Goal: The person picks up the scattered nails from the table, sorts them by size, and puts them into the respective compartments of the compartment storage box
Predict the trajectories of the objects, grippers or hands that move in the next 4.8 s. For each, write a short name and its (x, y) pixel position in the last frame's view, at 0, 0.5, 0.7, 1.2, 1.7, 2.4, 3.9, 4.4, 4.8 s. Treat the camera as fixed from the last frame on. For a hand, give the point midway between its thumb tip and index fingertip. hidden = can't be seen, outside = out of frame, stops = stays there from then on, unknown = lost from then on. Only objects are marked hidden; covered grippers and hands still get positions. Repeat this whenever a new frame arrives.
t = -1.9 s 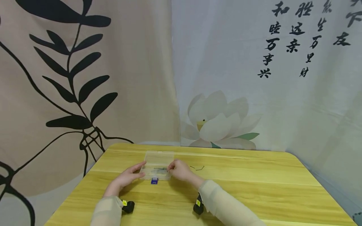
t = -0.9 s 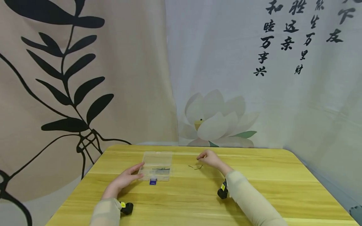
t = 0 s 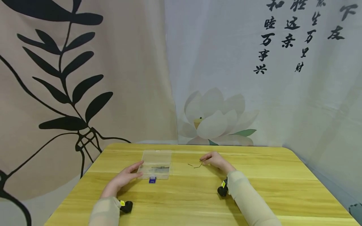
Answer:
small dark nail: (201, 164) (201, 165) (200, 165) (201, 165) (202, 162) (203, 151) (183, 160) (174, 162) (167, 165)
right hand: (198, 161) (198, 163) (198, 163) (198, 163) (200, 160) (201, 149) (181, 158) (171, 162) (166, 165)

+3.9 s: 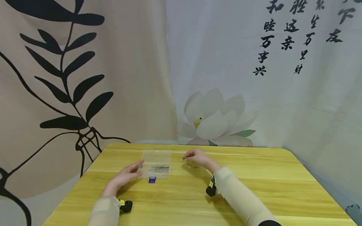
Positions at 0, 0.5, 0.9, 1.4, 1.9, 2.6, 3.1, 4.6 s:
small dark nail: (183, 160) (173, 162) (167, 165) (165, 167) (165, 168) hidden hidden hidden
right hand: (181, 158) (171, 162) (166, 165) (164, 168) (164, 169) (187, 159) (195, 163) (195, 167)

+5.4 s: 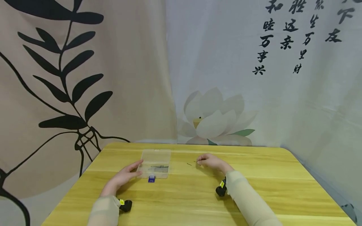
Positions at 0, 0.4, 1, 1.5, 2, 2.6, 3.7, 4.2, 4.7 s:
small dark nail: (196, 162) (197, 153) (198, 149) (191, 155) (173, 164) (164, 168) hidden hidden hidden
right hand: (194, 162) (194, 155) (196, 150) (189, 156) (171, 165) (162, 169) (178, 162) (186, 162) (187, 166)

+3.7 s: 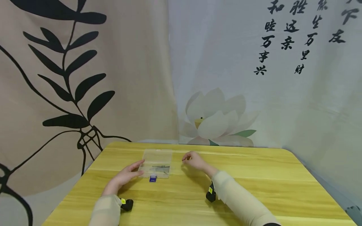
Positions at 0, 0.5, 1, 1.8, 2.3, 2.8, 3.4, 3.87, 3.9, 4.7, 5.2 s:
small dark nail: (191, 164) (191, 164) (190, 164) (190, 166) (190, 164) (191, 163) (192, 153) (191, 146) (191, 146) (179, 154) (173, 157)
right hand: (179, 161) (188, 162) (188, 166) (189, 166) (190, 166) (190, 165) (190, 155) (190, 148) (190, 148) (178, 156) (171, 158)

